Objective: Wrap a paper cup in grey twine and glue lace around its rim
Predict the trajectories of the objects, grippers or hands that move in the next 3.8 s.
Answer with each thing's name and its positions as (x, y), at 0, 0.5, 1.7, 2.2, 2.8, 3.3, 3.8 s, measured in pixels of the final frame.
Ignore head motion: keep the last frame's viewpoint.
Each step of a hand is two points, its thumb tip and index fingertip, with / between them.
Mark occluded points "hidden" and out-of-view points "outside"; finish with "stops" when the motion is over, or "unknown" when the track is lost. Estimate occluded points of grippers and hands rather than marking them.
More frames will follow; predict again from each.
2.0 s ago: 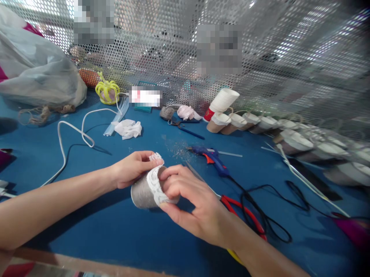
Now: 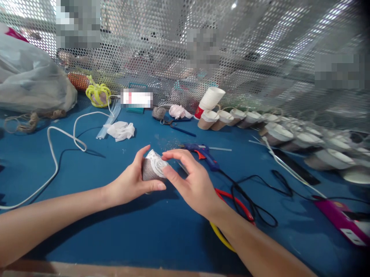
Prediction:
white lace strip: (157, 162) (158, 163) (162, 154) (159, 159) (151, 169) (150, 166) (158, 161)
left hand: (166, 184)/(150, 146) (167, 192)/(152, 144) (142, 152)/(169, 168) (164, 183)/(150, 138) (150, 150)/(151, 144) (139, 162)/(161, 154) (157, 168)/(157, 152)
right hand: (163, 165)/(163, 159) (163, 164)/(163, 155) (182, 154)/(170, 149) (166, 170)/(165, 162) (164, 179)/(164, 184) (164, 178)/(163, 183) (163, 172)/(167, 177)

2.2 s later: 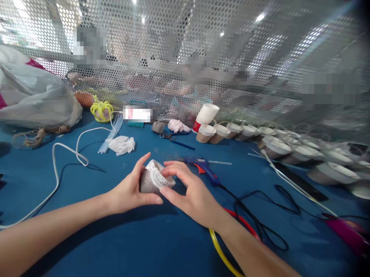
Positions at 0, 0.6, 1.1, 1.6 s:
grey twine-wrapped paper cup: (154, 178) (150, 187) (146, 185) (153, 187)
white lace strip: (157, 175) (150, 186) (149, 182) (156, 177)
left hand: (163, 200)/(149, 153) (148, 165)/(150, 159) (138, 178)/(159, 170) (155, 185)/(155, 168)
right hand: (164, 187)/(164, 178) (162, 196)/(162, 202) (162, 195)/(161, 200) (161, 188)/(165, 194)

